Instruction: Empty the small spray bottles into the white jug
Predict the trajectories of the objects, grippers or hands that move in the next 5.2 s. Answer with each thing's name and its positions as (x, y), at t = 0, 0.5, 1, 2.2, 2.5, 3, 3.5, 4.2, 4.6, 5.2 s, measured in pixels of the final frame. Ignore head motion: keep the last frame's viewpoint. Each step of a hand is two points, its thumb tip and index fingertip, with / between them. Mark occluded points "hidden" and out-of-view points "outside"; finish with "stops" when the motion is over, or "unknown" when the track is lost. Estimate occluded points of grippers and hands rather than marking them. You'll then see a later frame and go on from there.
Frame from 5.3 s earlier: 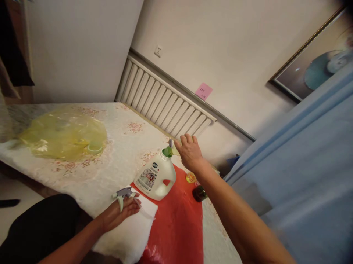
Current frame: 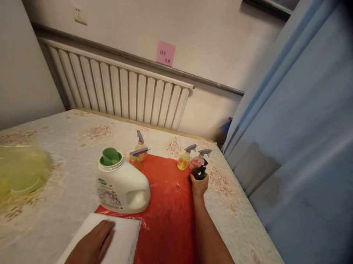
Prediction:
dark green round bottle: (199, 174) (202, 191) (158, 261) outside outside (156, 203) (133, 158) (129, 155) (127, 154) (122, 146)
black pump head with tube: (204, 165) (211, 178) (156, 243) (84, 257) outside (65, 246) (65, 247) (67, 245) (64, 248) (57, 251)
left hand: (113, 234)/(115, 227) (115, 231)/(116, 225) (156, 257)/(164, 227) (120, 245)/(124, 223) (120, 251)/(123, 230) (87, 227)/(91, 230) (86, 233)/(93, 232) (85, 233)/(95, 230) (83, 235)/(92, 233) (79, 238)/(88, 237)
right hand: (191, 174)/(204, 173) (197, 192)/(210, 184) outside/(166, 227) outside/(157, 240) outside/(157, 238) (150, 217)/(159, 183) (136, 167)/(131, 143) (136, 160)/(121, 144) (133, 158)/(116, 142) (125, 156)/(106, 142)

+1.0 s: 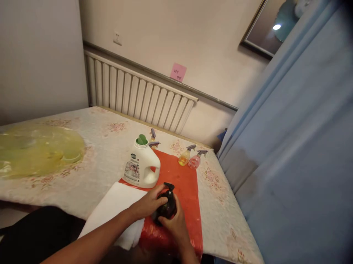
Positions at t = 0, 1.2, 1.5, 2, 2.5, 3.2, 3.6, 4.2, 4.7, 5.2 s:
dark green round bottle: (166, 208) (159, 215) (160, 211) (168, 172) (156, 142) (155, 139) (154, 138) (153, 133) (152, 128) (152, 128)
black pump head with tube: (169, 189) (148, 169) (148, 175) (113, 187) (112, 190) stops
left hand: (167, 199)/(172, 187) (157, 175)/(156, 169) (156, 179)/(155, 174) (121, 183)/(121, 188) (119, 188)/(120, 191) stops
right hand: (163, 217)/(171, 192) (155, 227)/(165, 198) (156, 224)/(166, 195) (164, 180)/(171, 160) (158, 148)/(156, 132) (158, 143)/(150, 132) (157, 141)/(148, 130) (153, 138)/(144, 129) (147, 135)/(141, 128) (146, 135)/(140, 130)

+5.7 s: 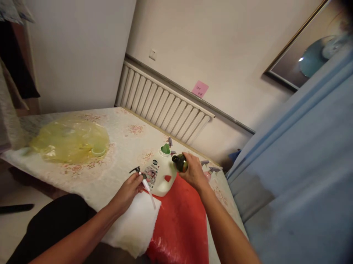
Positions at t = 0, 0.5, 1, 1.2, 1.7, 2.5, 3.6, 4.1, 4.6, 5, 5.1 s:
dark green round bottle: (181, 164) (181, 201) (182, 206) (183, 206) (184, 206) (180, 164) (175, 158) stops
black pump head with tube: (141, 175) (166, 167) (177, 175) (183, 192) (184, 189) (184, 155) (178, 150) stops
yellow clear spray bottle: (194, 173) (194, 173) (194, 173) (194, 173) (194, 173) (194, 173) (194, 173) (193, 171) (193, 169) (187, 185) (184, 193)
grey trigger head of the yellow bottle: (205, 163) (205, 163) (205, 163) (205, 163) (205, 163) (205, 163) (205, 163) (204, 160) (204, 157) (201, 168) (199, 175)
left hand: (145, 175)/(146, 176) (171, 170)/(168, 164) (179, 179)/(176, 171) (183, 196)/(183, 188) (178, 201)/(179, 186) (151, 202)/(151, 197) unknown
right hand: (181, 169)/(182, 153) (178, 208)/(183, 187) (178, 216)/(184, 192) (177, 216)/(184, 191) (177, 214)/(185, 191) (176, 165)/(184, 160) (195, 174)/(202, 175) unknown

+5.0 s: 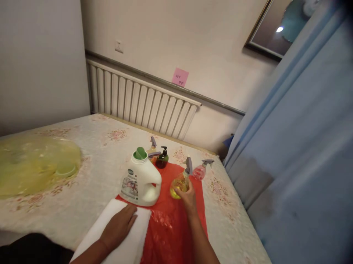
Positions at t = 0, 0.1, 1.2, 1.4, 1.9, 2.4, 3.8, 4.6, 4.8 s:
yellow clear spray bottle: (179, 187) (176, 199) (157, 258) outside (155, 263) outside (151, 253) (149, 242) (163, 223)
grey trigger head of the yellow bottle: (188, 166) (185, 176) (164, 229) (163, 235) (164, 236) (161, 245) (141, 208) (93, 171) (83, 183)
left hand: (137, 214)/(138, 211) (141, 210)/(140, 215) (164, 244)/(166, 237) (164, 247)/(165, 231) (150, 232)/(151, 225) (152, 238)/(155, 234) (144, 219)/(149, 202) (106, 184)/(111, 181) (100, 189)/(100, 188)
right hand: (176, 187)/(183, 177) (172, 202)/(179, 187) outside/(156, 233) outside/(158, 233) outside/(161, 233) outside/(157, 238) outside/(155, 229) (145, 256)/(153, 221) (158, 233)/(165, 205)

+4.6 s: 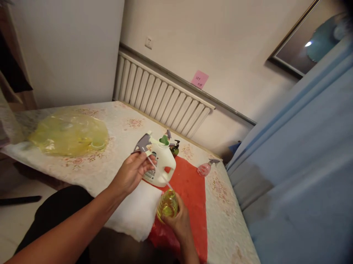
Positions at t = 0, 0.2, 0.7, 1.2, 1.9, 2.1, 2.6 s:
yellow clear spray bottle: (167, 207) (177, 197) (183, 151) (178, 144) (177, 141) stops
grey trigger head of the yellow bottle: (144, 143) (129, 152) (137, 179) stops
left hand: (148, 155)/(150, 154) (135, 160)/(135, 160) (138, 185)/(139, 184) (136, 185)/(139, 184) stops
right hand: (164, 215)/(170, 193) (173, 202)/(179, 184) (184, 158)/(185, 145) (184, 148)/(180, 139) (184, 145)/(179, 138) (184, 144)/(179, 136) (183, 139)/(178, 133)

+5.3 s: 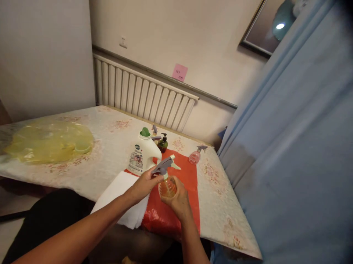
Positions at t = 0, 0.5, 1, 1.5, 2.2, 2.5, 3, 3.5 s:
yellow clear spray bottle: hidden (163, 192) (159, 193) (158, 194) stops
grey trigger head of the yellow bottle: (165, 166) (164, 167) (165, 165) (165, 166) (162, 168) (157, 169) stops
left hand: (165, 174)/(166, 165) (162, 176)/(166, 173) (161, 172)/(164, 165) (160, 171)/(164, 169) (160, 172)/(164, 168) (158, 172)/(162, 169) stops

